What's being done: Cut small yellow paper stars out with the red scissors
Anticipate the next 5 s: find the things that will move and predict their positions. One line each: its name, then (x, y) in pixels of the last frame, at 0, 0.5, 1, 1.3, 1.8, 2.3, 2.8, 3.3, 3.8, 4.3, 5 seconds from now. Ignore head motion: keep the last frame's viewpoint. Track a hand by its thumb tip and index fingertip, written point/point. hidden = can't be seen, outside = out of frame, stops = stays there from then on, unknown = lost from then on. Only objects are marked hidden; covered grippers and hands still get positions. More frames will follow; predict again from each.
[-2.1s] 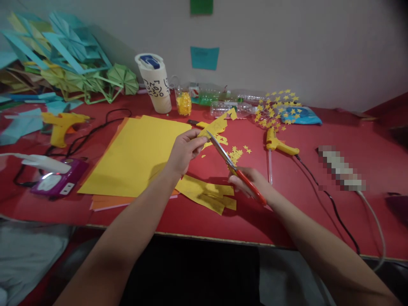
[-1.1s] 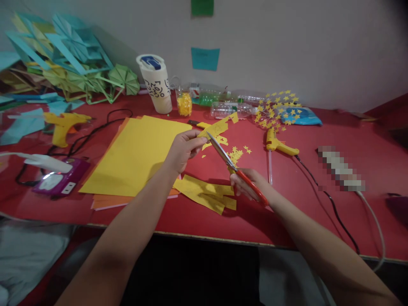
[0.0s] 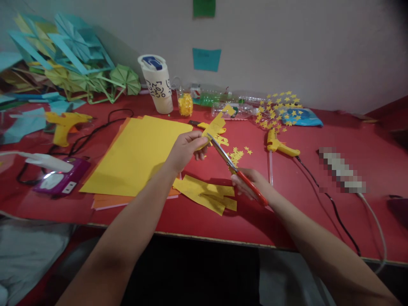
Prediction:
red-handled scissors: (237, 170) (238, 171) (237, 172) (237, 172) (238, 171) (237, 170) (239, 169) (245, 165) (241, 168) (236, 170) (236, 170)
yellow paper strip with star cutouts: (215, 126) (215, 122) (211, 124) (211, 124) (215, 123) (218, 132) (220, 131) (226, 116) (224, 123) (217, 133) (216, 134)
left hand: (208, 140)/(206, 148) (210, 139)/(208, 150) (212, 139)/(208, 151) (212, 140)/(207, 151) (210, 139)/(204, 151) (204, 136)/(202, 141) (204, 135)/(204, 134) (226, 150)/(224, 162) (211, 133)/(208, 131) (204, 134)/(200, 133) (203, 134)/(200, 128)
right hand: (225, 177)/(237, 186) (225, 179)/(235, 188) (224, 178)/(235, 188) (224, 178)/(236, 188) (226, 177)/(236, 186) (225, 178)/(237, 185) (227, 174)/(238, 184) (233, 167)/(237, 181) (226, 175)/(238, 185) (224, 178)/(237, 186) (227, 176)/(236, 188)

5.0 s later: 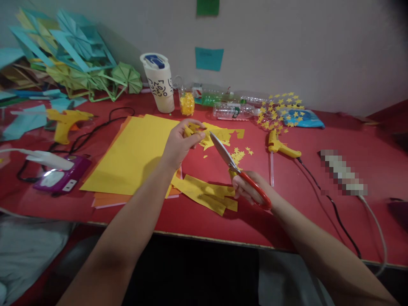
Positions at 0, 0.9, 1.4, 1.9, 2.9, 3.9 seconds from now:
yellow paper strip with star cutouts: (218, 133) (203, 131) (201, 131) stops
left hand: (204, 134)/(202, 127) (207, 132)/(206, 142) (204, 135)/(204, 143) stops

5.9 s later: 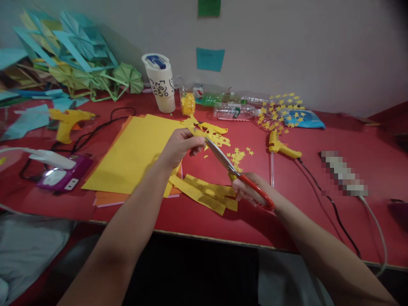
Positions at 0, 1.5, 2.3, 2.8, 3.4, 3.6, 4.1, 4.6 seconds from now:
yellow paper strip with star cutouts: (200, 133) (217, 135) (218, 134) (216, 135) (206, 129) stops

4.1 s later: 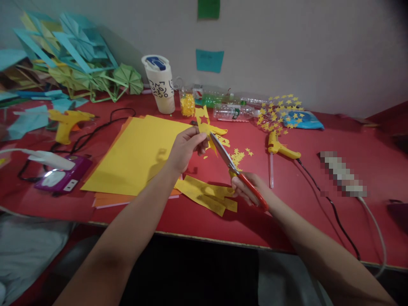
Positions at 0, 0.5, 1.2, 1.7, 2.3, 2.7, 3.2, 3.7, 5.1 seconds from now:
left hand: (205, 134)/(204, 142) (205, 137)/(202, 145) (205, 138)/(203, 145) (202, 141)/(198, 148) (202, 142)/(197, 149) (203, 140)/(201, 147) (208, 140)/(207, 148) (208, 139)/(207, 149) (203, 135)/(202, 139)

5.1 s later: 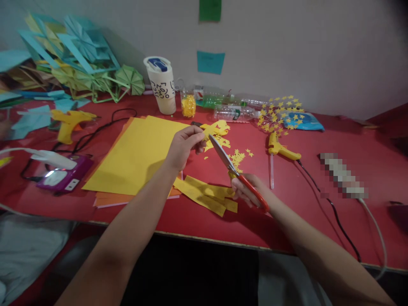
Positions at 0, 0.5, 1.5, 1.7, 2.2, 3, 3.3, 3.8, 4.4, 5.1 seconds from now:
yellow paper strip with star cutouts: (213, 131) (213, 133) (215, 131) (214, 132) (218, 137) (218, 141) (218, 141) (217, 142) (218, 137) (217, 133)
left hand: (204, 135)/(203, 139) (204, 136)/(203, 141) (206, 141)/(204, 148) (206, 141)/(203, 148) (205, 138)/(204, 143) (206, 140)/(204, 145) (205, 140)/(204, 145) (205, 140)/(204, 145) (206, 139)/(203, 142) (211, 141)/(208, 147)

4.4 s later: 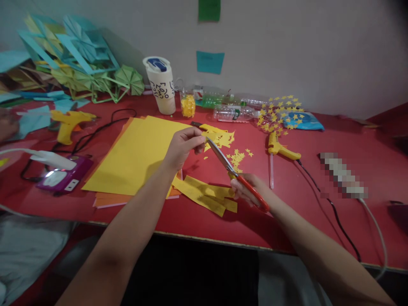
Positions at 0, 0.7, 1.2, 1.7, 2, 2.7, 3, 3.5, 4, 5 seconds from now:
left hand: (205, 139)/(202, 142) (210, 141)/(208, 147) (211, 141)/(208, 148) (211, 141)/(208, 148) (209, 141)/(206, 148) (203, 136)/(202, 140) (204, 136)/(203, 140) (204, 138)/(202, 140) (206, 140)/(204, 143) (206, 139)/(205, 144)

